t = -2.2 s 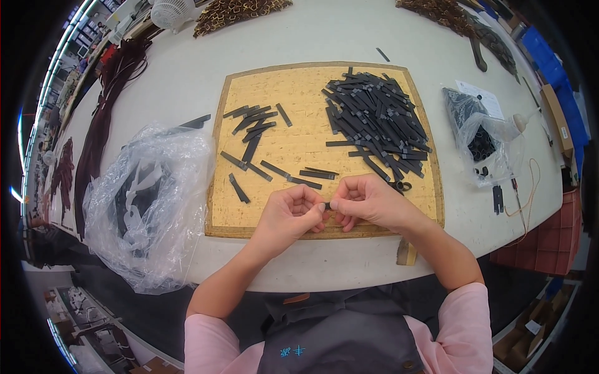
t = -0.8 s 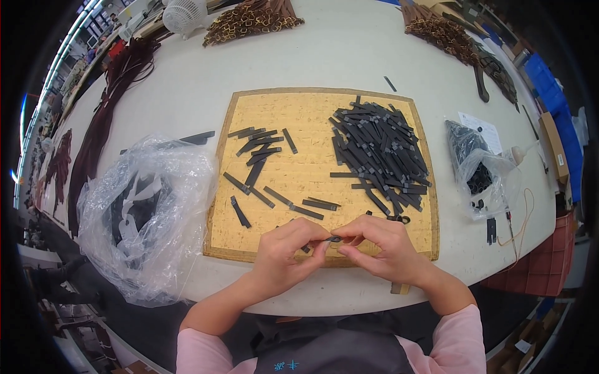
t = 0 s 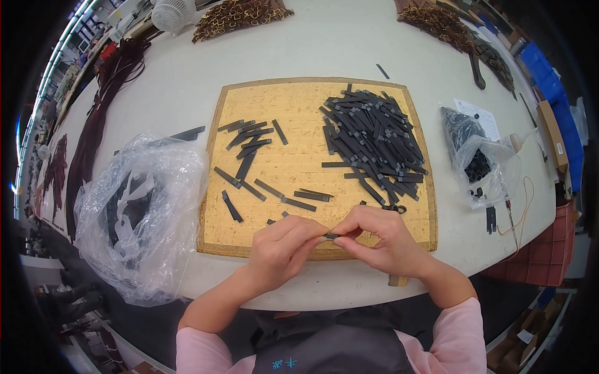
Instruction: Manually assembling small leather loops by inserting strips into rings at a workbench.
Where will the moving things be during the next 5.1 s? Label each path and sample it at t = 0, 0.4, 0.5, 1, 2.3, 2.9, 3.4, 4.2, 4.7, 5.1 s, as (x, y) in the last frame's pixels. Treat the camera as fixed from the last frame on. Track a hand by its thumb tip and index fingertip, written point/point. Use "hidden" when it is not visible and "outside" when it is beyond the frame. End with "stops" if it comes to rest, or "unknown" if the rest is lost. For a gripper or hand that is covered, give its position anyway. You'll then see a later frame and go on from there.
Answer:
small black leather loop: (330, 237) (333, 237) (333, 237) (328, 234) (327, 231) (326, 221) (325, 218) (328, 216) (327, 216) (325, 224)
left hand: (315, 238)/(322, 229) (318, 239)/(326, 231) (318, 238)/(326, 229) (317, 237)/(322, 226) (322, 236)/(322, 231) (320, 227)/(316, 219) (319, 225)/(322, 208) (320, 225)/(318, 216) (319, 225)/(320, 216) (319, 228)/(319, 225)
right hand: (339, 243)/(337, 234) (341, 241)/(342, 236) (340, 240)/(341, 234) (332, 243)/(334, 234) (332, 232)/(334, 232) (335, 216)/(332, 212) (332, 222)/(329, 217) (332, 220)/(333, 221) (332, 225)/(334, 223) (329, 234)/(334, 233)

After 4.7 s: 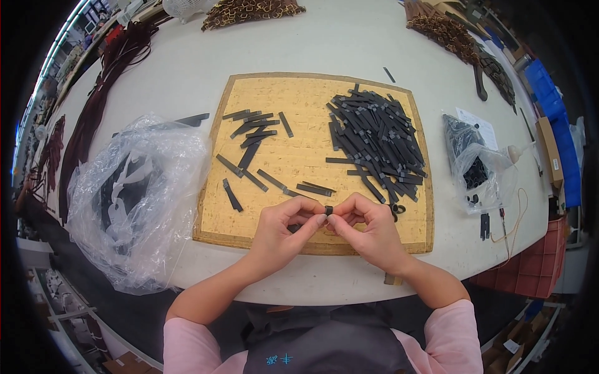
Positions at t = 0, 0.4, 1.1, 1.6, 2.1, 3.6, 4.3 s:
right hand: (333, 219)/(334, 218) (329, 229)/(334, 228) (326, 227)/(332, 227) (329, 225)/(332, 211) (326, 223)/(331, 205) (329, 222)/(325, 206) (331, 219)/(326, 199)

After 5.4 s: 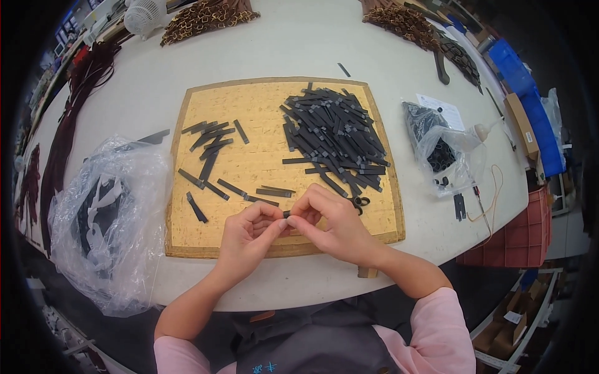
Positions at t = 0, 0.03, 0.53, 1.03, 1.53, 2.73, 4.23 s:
small black leather loop: (286, 214) (288, 215) (316, 210) (343, 204) (368, 199) stops
short black leather strip: (279, 189) (279, 189) (279, 189) (289, 163) (286, 216) (297, 221) (288, 227)
left hand: (281, 221)/(282, 217) (282, 222)/(284, 217) (249, 195)/(251, 186) (265, 212)/(265, 198) (273, 219)/(278, 211) (284, 231)/(284, 222) (283, 228)/(280, 227)
right hand: (293, 219)/(298, 212) (295, 219)/(300, 213) (346, 194)/(356, 190) (303, 170)/(305, 168) (311, 213)/(301, 200) (301, 228)/(294, 216) (295, 230)/(290, 225)

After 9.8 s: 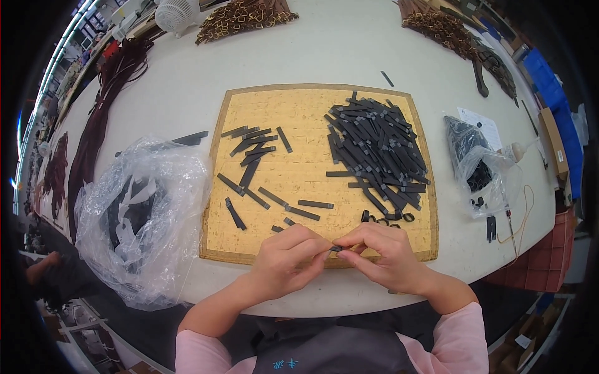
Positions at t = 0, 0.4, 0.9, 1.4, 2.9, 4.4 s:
right hand: (345, 255)/(340, 242) (342, 252)/(343, 244) (344, 253)/(344, 246) (343, 253)/(344, 248) (343, 247)/(337, 254) (340, 251)/(344, 251)

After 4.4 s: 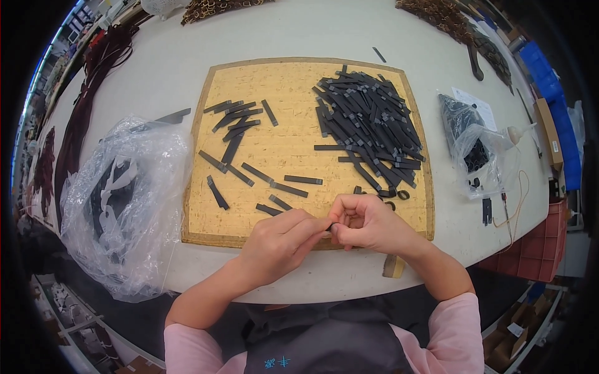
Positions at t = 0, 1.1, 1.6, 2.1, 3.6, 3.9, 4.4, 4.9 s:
short black leather strip: (330, 227) (321, 212) (321, 210) (318, 210) (325, 229) (322, 228) (345, 208) (354, 194)
left hand: (318, 234)/(328, 222) (315, 223)/(314, 214) (315, 219)/(316, 218) (312, 213)/(312, 214) (322, 233)/(329, 216) (321, 229)/(327, 216) (316, 224)/(321, 209) outside
right hand: (330, 232)/(334, 231) (328, 224)/(331, 213) (326, 215)/(328, 212) (325, 214)/(326, 211) (328, 224)/(327, 223) (324, 223)/(326, 224) (352, 214)/(353, 208) (361, 184)/(364, 181)

